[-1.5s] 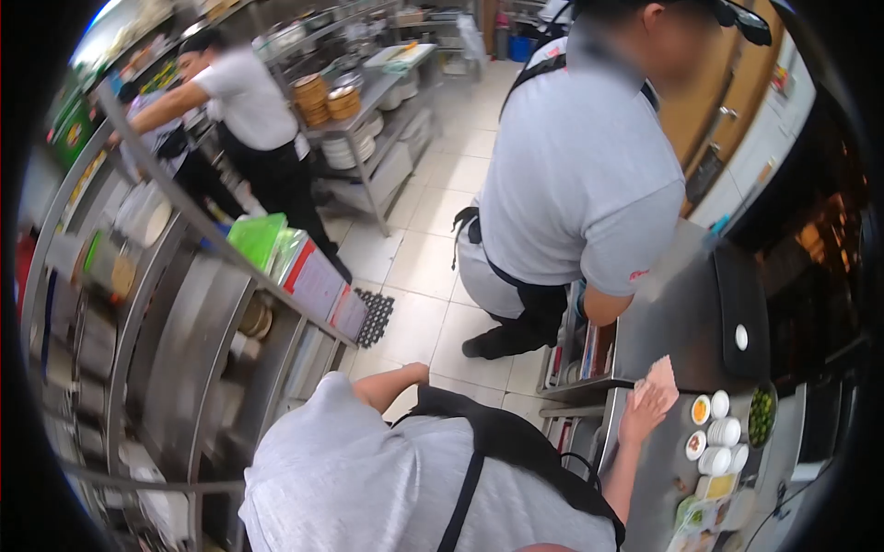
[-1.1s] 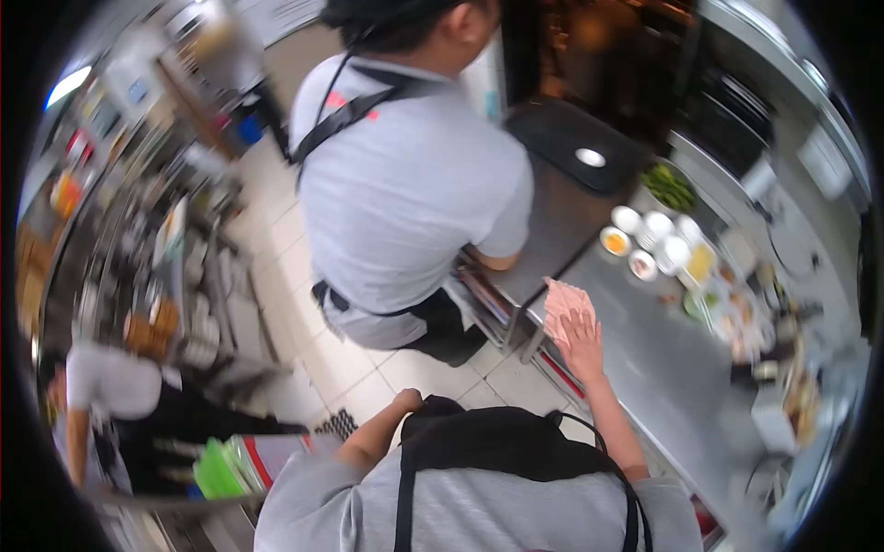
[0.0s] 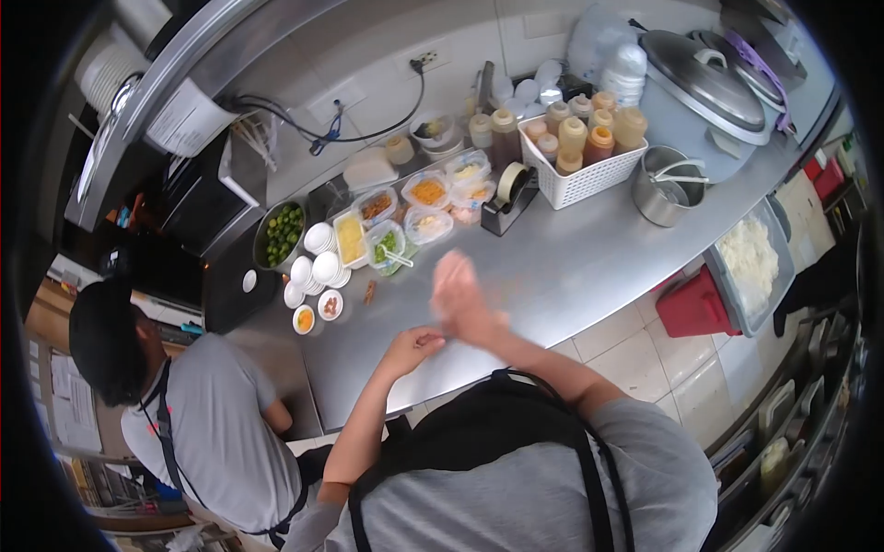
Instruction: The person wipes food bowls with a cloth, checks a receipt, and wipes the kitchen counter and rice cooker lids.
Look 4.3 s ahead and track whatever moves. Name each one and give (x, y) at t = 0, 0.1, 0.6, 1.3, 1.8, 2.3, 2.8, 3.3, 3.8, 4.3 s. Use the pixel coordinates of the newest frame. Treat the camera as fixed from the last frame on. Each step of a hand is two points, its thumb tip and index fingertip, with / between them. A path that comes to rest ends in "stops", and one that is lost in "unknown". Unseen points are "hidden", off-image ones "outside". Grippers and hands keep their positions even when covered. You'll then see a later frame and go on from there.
pink wiping cloth: (452, 280) (427, 307) (515, 297) (537, 214) (597, 263) (619, 212) (536, 280) (611, 224) (618, 230) (618, 230)
black tape dispenser: (510, 199) (510, 199) (510, 199) (507, 219) (516, 206) (520, 193) stops
left hand: (443, 338)/(441, 333) (453, 317)/(450, 311) (502, 231)/(478, 207) (515, 245)/(495, 235) (533, 229)/(504, 214) (537, 220)/(509, 202) (499, 252)/(492, 239) (484, 278)/(481, 269) (463, 313)/(466, 310) (463, 349)/(458, 348)
right hand: (450, 297)/(452, 274) (434, 329)/(431, 311) (522, 280)/(516, 278) (524, 218)/(526, 199) (598, 247)/(582, 248) (610, 230)/(616, 203) (544, 297)/(532, 277) (605, 231)/(606, 209) (581, 145)/(577, 137) (507, 72)/(508, 71)

